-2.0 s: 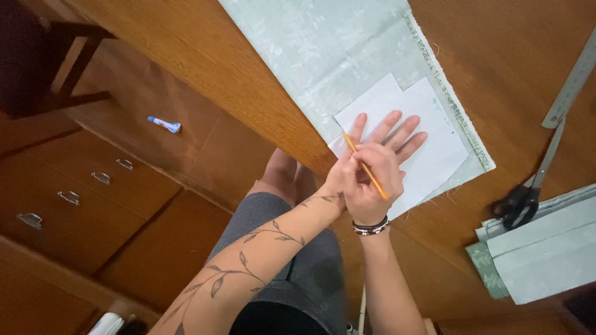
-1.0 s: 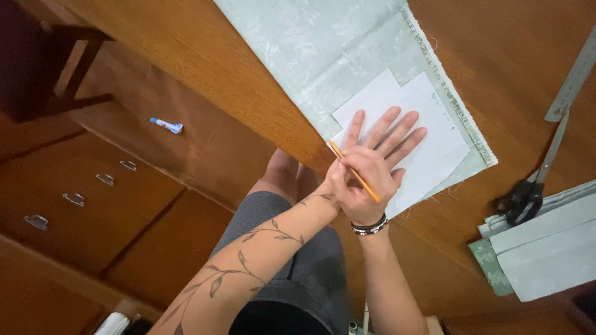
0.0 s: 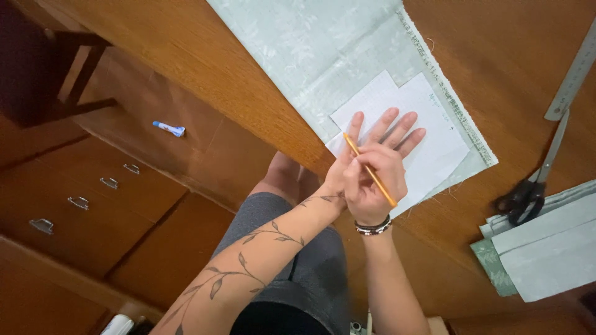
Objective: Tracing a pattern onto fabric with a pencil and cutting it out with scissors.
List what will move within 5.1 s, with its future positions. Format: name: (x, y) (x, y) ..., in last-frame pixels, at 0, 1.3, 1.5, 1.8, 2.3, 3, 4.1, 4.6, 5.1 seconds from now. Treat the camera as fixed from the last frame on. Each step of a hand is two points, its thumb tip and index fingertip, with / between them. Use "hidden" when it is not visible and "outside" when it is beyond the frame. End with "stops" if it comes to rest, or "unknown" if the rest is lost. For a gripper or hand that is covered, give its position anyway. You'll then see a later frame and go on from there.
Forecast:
orange pencil: (370, 169) (349, 151) (353, 155) (351, 155) (435, 153) (471, 142) (450, 138) (373, 139) (360, 138)
left hand: (356, 130)/(394, 110) (373, 134)/(403, 113) (375, 139)/(405, 118) (385, 142)/(414, 121) (396, 162)/(418, 135) (404, 169)/(415, 126) (398, 175)/(408, 131) (361, 138)/(370, 126) (342, 136)/(349, 126)
right hand: (358, 154)/(359, 157) (342, 142)/(339, 142) (344, 143)/(342, 145) (342, 142)/(340, 143) (424, 145)/(428, 146) (468, 133)/(464, 132) (438, 130)/(441, 125) (349, 126)/(353, 127) (335, 124)/(338, 127)

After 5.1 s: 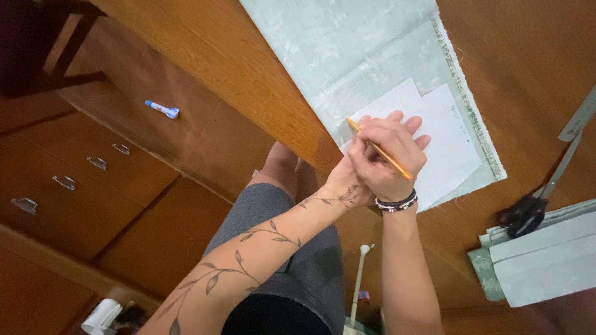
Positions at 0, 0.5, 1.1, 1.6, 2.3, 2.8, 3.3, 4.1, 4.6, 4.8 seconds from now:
orange pencil: (379, 149) (379, 148) (386, 151) (381, 149) (383, 148) (390, 144) (390, 143) (432, 140) (465, 131) (431, 132)
left hand: (357, 142)/(365, 132) (345, 136)/(351, 126) (322, 134)/(325, 123) (323, 138)/(324, 124) (382, 161)/(386, 135) (388, 158)/(392, 135) (392, 171)/(399, 142) (395, 192)/(409, 152) (400, 162)/(419, 120) (411, 168)/(415, 120)
right hand: (354, 132)/(358, 135) (357, 134)/(360, 137) (362, 134)/(364, 139) (359, 134)/(361, 137) (361, 131)/(363, 134) (371, 126)/(372, 128) (368, 126)/(370, 130) (408, 117)/(413, 122) (452, 115)/(447, 116) (416, 117)/(421, 121)

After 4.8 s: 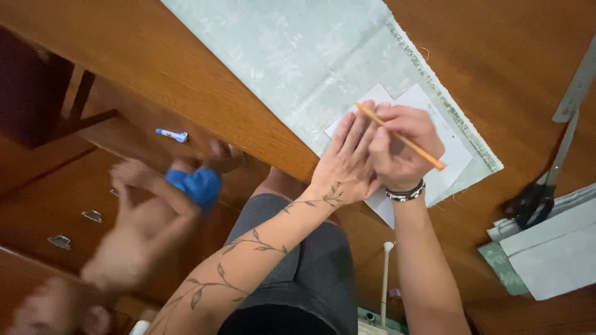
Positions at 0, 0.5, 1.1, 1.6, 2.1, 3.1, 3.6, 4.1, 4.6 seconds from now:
orange pencil: (400, 136) (373, 146) (380, 144) (379, 142) (389, 136) (399, 129) (401, 127) (409, 124) (414, 126)
right hand: (382, 123)/(389, 126) (357, 134)/(360, 139) (357, 133)/(364, 138) (359, 131)/(363, 136) (375, 122)/(379, 129) (376, 114)/(385, 124) (381, 112)/(388, 121) (389, 107)/(396, 116) (390, 108)/(399, 118)

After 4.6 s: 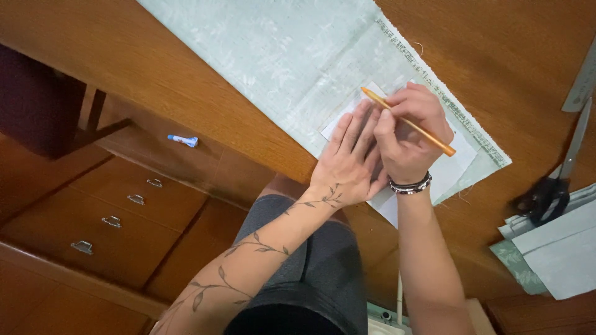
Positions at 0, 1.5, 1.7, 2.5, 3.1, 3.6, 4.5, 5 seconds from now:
orange pencil: (408, 121) (424, 112) (478, 98) (420, 100) (460, 103) (397, 104) (388, 125) (387, 124)
left hand: (393, 165)/(391, 122) (394, 165)/(394, 119) (393, 165)/(396, 117) (399, 170)/(396, 117) (397, 168)/(397, 116) (377, 163)/(391, 156) (382, 161)/(387, 159) (381, 161)/(387, 159)
right hand: (382, 105)/(393, 114) (403, 98)/(411, 104) (450, 88)/(466, 86) (396, 90)/(399, 94) (428, 93)/(443, 91) (355, 119)/(360, 117) (348, 128)/(350, 128) (350, 126)/(353, 127)

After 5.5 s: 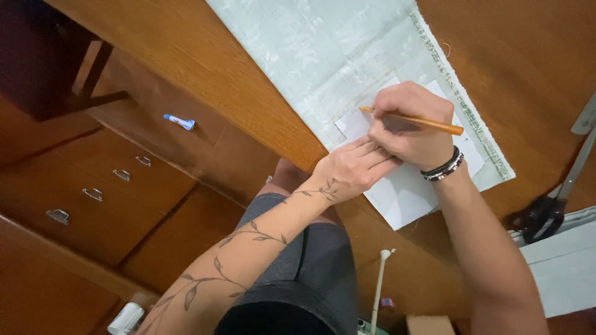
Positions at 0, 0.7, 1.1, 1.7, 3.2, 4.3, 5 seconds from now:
orange pencil: (411, 120) (419, 115) (420, 118) (420, 118) (450, 212) (405, 223) (443, 206)
left hand: (393, 158)/(397, 157) (396, 159)/(402, 156) (396, 159)/(402, 156) (396, 159)/(402, 156) (399, 166)/(418, 157) (354, 224)/(382, 199) (341, 217)/(375, 190)
right hand: (370, 116)/(373, 118) (375, 109)/(382, 113) (377, 110)/(384, 114) (378, 107)/(386, 112) (439, 177)/(426, 177) (386, 198)/(408, 183) (438, 177)/(464, 174)

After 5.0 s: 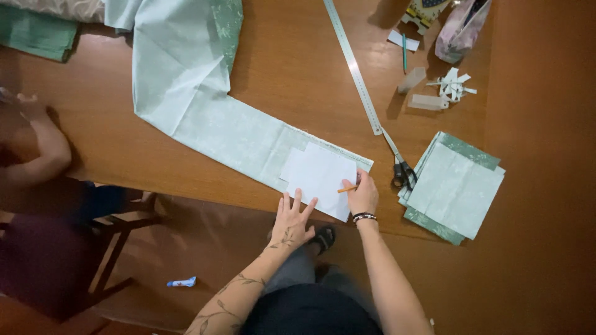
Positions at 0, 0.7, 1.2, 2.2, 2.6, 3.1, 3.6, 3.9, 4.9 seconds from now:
orange pencil: (349, 188) hidden hidden hidden (413, 136) stops
white paper pattern: (320, 179) (345, 89) (325, 47) stops
clear plastic pin container: (412, 80) (412, 80) (412, 80) (412, 80) (412, 80) (348, 141) (333, 150) (329, 139) (317, 109)
left hand: (311, 230)/(316, 200) (271, 206)/(275, 204) (271, 194)/(275, 194) (335, 203)/(337, 201) (351, 211)/(350, 208) (350, 164)/(345, 140) (331, 149)/(339, 141) (316, 140)/(323, 136) (317, 112)/(320, 93)
right hand: (343, 180)/(355, 174) (358, 116)/(361, 115) (372, 130)/(371, 126) (402, 168)/(402, 162) (414, 91)/(425, 71) (356, 140)/(353, 125) (344, 146)/(341, 140) (325, 139)/(327, 134) (350, 113)/(354, 109)

